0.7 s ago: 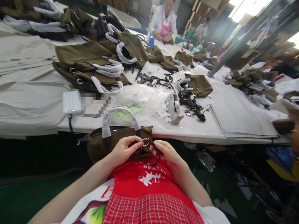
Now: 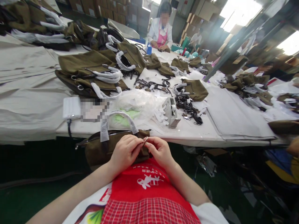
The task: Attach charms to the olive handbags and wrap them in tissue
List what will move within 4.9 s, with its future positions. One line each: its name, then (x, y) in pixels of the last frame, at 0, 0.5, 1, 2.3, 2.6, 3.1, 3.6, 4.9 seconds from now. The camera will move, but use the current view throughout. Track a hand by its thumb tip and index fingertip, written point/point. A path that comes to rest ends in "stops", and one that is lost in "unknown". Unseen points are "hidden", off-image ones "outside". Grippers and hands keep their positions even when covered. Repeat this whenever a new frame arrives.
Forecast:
olive handbag with white-wrapped handles: (114, 146) (114, 146) (114, 146) (117, 151) (118, 150) (116, 149) (115, 150) (111, 151)
gold charm with ring and dark braided cord: (144, 146) (147, 144) (149, 150) (148, 150) (148, 149) (142, 145) (138, 144) (130, 148)
left hand: (142, 145)/(144, 144) (146, 142)/(147, 145) (142, 142)/(143, 146) (137, 129)/(131, 129) (135, 126)/(130, 126) (134, 125)/(131, 125) (134, 126)/(130, 128) (127, 131)/(124, 133)
right hand: (147, 144)/(145, 141) (150, 142)/(147, 145) (149, 142)/(147, 148) (147, 140)/(148, 147) (144, 139)/(147, 145) (138, 137)/(140, 142) (133, 137)/(132, 143) (129, 141)/(130, 145)

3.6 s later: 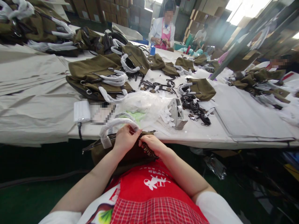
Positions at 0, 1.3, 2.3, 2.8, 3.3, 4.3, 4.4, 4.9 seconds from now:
gold charm with ring and dark braided cord: (146, 147) (140, 150) (137, 149) (137, 143) (141, 142) stops
thin clear plastic tie: hidden hidden hidden hidden hidden (184, 140) (190, 139) (172, 146)
left hand: (141, 129)/(137, 131) (135, 134)/(131, 135) (131, 138)/(129, 139) (129, 131)/(126, 131) (137, 136)/(133, 127) (172, 136)/(170, 125) (173, 135)/(172, 122) (164, 151)/(164, 157)
right hand: (141, 139)/(140, 145) (136, 143)/(138, 148) (135, 138)/(134, 143) (139, 142)/(139, 138) (181, 134)/(181, 129) (200, 135)/(194, 133) (208, 139)/(202, 137) (184, 140)/(180, 142)

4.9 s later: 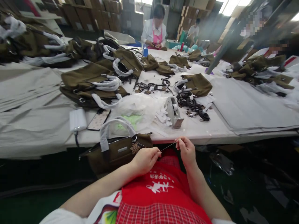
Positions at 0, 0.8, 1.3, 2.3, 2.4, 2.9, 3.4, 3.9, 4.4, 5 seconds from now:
gold charm with ring and dark braided cord: (136, 146) (136, 146) (134, 148) (137, 153) (135, 153) (132, 156) (131, 156) (133, 155) stops
thin clear plastic tie: (168, 146) (139, 153) hidden hidden hidden (139, 149) (140, 148) (140, 147) (140, 147) hidden
left hand: (159, 152)/(160, 158) (141, 158)/(142, 164) (130, 145)/(133, 148) (135, 148)/(136, 149) (137, 149)/(136, 148) (135, 151)/(135, 149) stops
right hand: (179, 139)/(176, 141) (144, 160)/(137, 155) (138, 145)/(137, 149) (138, 153)/(138, 156) (137, 155)/(136, 159) (145, 148)/(142, 151) (145, 147)/(144, 149) (145, 147)/(145, 150) (144, 147)/(143, 150) (140, 147)/(139, 149)

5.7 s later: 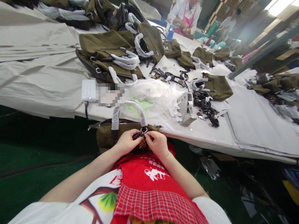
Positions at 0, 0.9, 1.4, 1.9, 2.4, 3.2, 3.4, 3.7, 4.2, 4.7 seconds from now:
left hand: (143, 137)/(143, 136) (144, 138)/(144, 136) (144, 138)/(146, 139) (144, 140)/(145, 138) (139, 135)/(141, 131) (138, 134)/(141, 134) (138, 133)/(140, 129) (140, 136)/(138, 135) (141, 137)/(142, 135) (141, 139)/(141, 138)

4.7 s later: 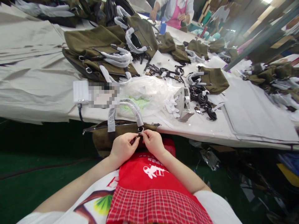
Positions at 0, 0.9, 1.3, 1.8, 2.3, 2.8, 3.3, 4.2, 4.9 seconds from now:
left hand: (139, 138)/(139, 138) (140, 134)/(142, 134) (137, 131)/(137, 134) (136, 131)/(139, 131) (138, 136)/(139, 133) (137, 135)/(140, 134) (139, 132)/(140, 135) (136, 127)/(135, 127) (140, 129)/(138, 127)
right hand: (143, 133)/(141, 137) (142, 133)/(141, 137) (142, 135)/(138, 132) (142, 134)/(140, 131) (143, 134)/(142, 137) (142, 137)/(142, 140) (142, 133)/(143, 136) (144, 131)/(142, 127) (144, 128)/(143, 130)

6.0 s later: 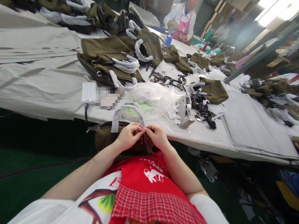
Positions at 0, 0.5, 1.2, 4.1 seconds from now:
right hand: (145, 129)/(143, 131) (151, 139)/(149, 135) (147, 139)/(144, 139) (243, 105)/(240, 107)

